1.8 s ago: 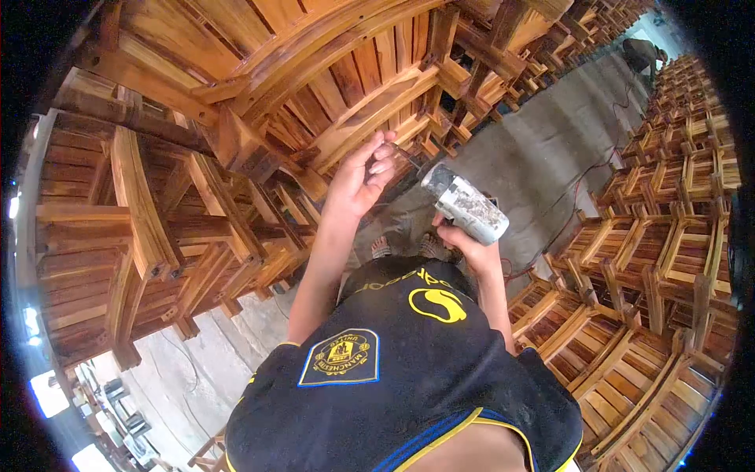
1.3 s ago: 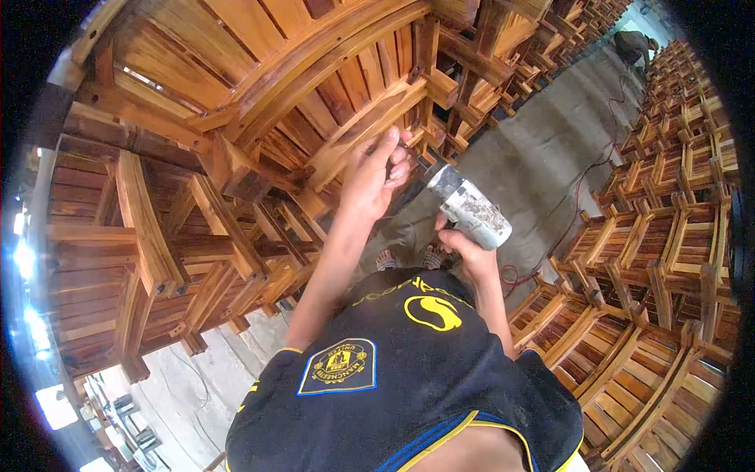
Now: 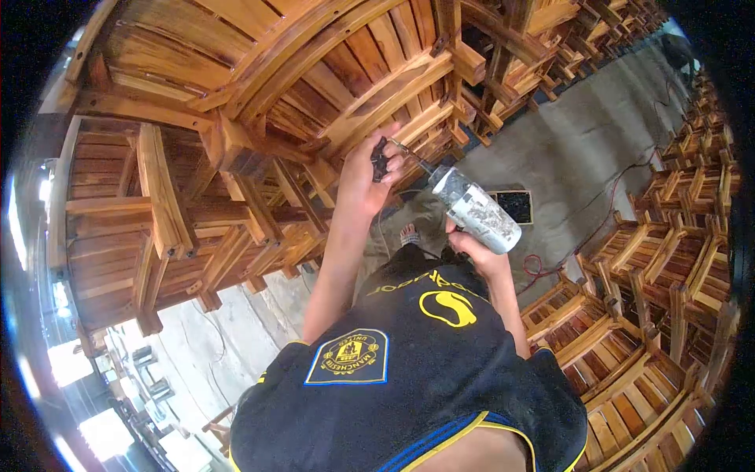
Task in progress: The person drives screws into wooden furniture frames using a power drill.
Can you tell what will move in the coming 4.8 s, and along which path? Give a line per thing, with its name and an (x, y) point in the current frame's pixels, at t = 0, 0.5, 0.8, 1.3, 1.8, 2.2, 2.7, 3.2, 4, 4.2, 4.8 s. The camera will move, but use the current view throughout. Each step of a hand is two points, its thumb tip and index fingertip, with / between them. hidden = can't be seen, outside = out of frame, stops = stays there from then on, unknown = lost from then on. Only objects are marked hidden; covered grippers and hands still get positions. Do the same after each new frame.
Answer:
silver power drill: (477, 211) (449, 229) (400, 261) (228, 279) (71, 219) (68, 227) (71, 226) (49, 234) (30, 242) (27, 257) (26, 249)
black-capped screw: (386, 142) (373, 153) (324, 126) (177, 66) (133, 11) (132, 8) (132, 8) (109, 33) (102, 37) (93, 51) (93, 49)
handful of black-capped screws: (379, 163) (351, 190) (283, 219) (120, 235) (83, 199) (83, 197) (84, 197) hidden hidden hidden hidden
left hand: (377, 130)/(396, 129) (349, 143)/(365, 157) (276, 169)/(297, 183) (78, 203)/(80, 176) (45, 180)/(37, 152) (45, 177)/(39, 153) (46, 178)/(38, 153) (139, 114)/(148, 89) (138, 117)/(143, 96) stops
right hand: (453, 239)/(451, 222) (426, 256)/(428, 240) (370, 282)/(373, 262) (232, 272)/(217, 245) (144, 253)/(117, 212) (137, 242)/(113, 213) (142, 241)/(117, 210) (132, 275)/(101, 219) (120, 268)/(84, 232) (105, 287)/(69, 240) (101, 274)/(67, 239)

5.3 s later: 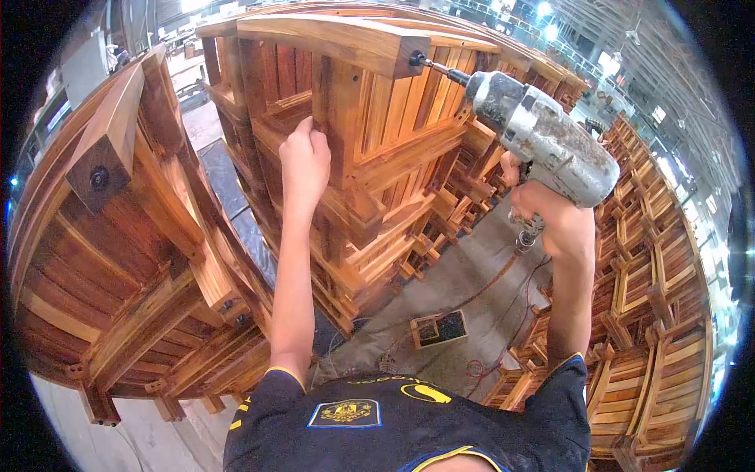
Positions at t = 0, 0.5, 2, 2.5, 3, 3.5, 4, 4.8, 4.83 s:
silver power drill: (545, 138) (546, 137) (425, 296) (434, 295) (439, 296) (435, 294) (435, 297) (408, 312) (407, 313)
handful of black-capped screws: hidden hidden (368, 329) (392, 325) (402, 324) (408, 331) (398, 345) hidden hidden
left hand: (312, 131)/(306, 114) (314, 131)/(313, 117) (378, 314)/(393, 306) (405, 313)/(414, 315) (416, 313)/(425, 314) (420, 318)/(428, 319) (403, 321)/(416, 334) (330, 315)/(345, 324) (325, 312)/(341, 322)
right hand: (521, 190)/(516, 158) (521, 190)/(515, 155) (409, 321)/(411, 310) (417, 314)/(419, 303) (425, 317)/(426, 305) (424, 318)/(422, 306) (423, 321)/(422, 314) (399, 334)/(397, 323) (398, 335)/(397, 325)

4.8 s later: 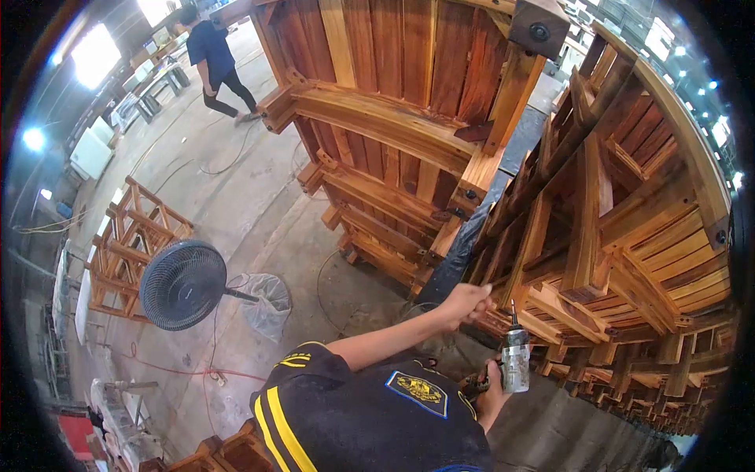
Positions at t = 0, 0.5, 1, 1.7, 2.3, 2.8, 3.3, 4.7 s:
silver power drill: (516, 362) (505, 345) (516, 347) (529, 384) (515, 393) (513, 392) (527, 394) (551, 376)
black-capped screw: hidden hidden hidden hidden (538, 301) (543, 320) hidden (592, 304)
handful of black-capped screws: hidden hidden hidden (482, 314) (521, 307) (525, 320) (547, 325) (559, 320)
left hand: (490, 288)/(487, 307) (490, 267)/(489, 286) (500, 273)/(508, 287) (497, 301)/(500, 305) (542, 294)/(543, 305) (550, 309)/(544, 320) (574, 317)/(568, 327) (587, 311)/(592, 314)
right hand: (492, 363)/(500, 358) (482, 355)/(492, 350) (489, 355)/(492, 347) (504, 383)/(506, 375) (490, 389)/(498, 382) (491, 386)/(499, 379) (502, 389)/(512, 382) (533, 374)/(551, 369)

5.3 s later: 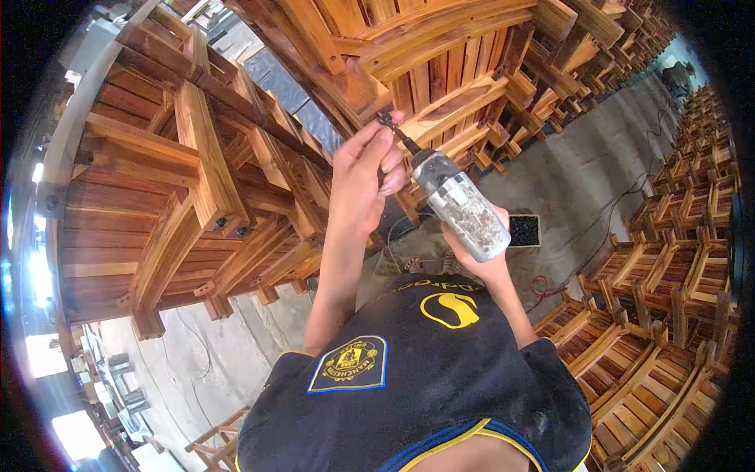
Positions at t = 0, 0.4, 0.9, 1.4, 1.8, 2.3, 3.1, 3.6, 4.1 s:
left hand: (388, 131)/(403, 120) (389, 131)/(404, 121) (350, 145)/(362, 137) (305, 58)/(310, 44) (304, 56)/(309, 40) (307, 61)/(309, 43) (310, 61)/(303, 45) (308, 59)/(307, 40) (309, 62)/(292, 39)
right hand: (448, 230)/(451, 194) (443, 227)/(446, 211) (445, 225)/(448, 210) (446, 231)/(451, 209) (443, 231)/(448, 210) (441, 232)/(448, 208) (440, 232)/(445, 207) (440, 222)/(439, 205) (436, 228)/(440, 203)

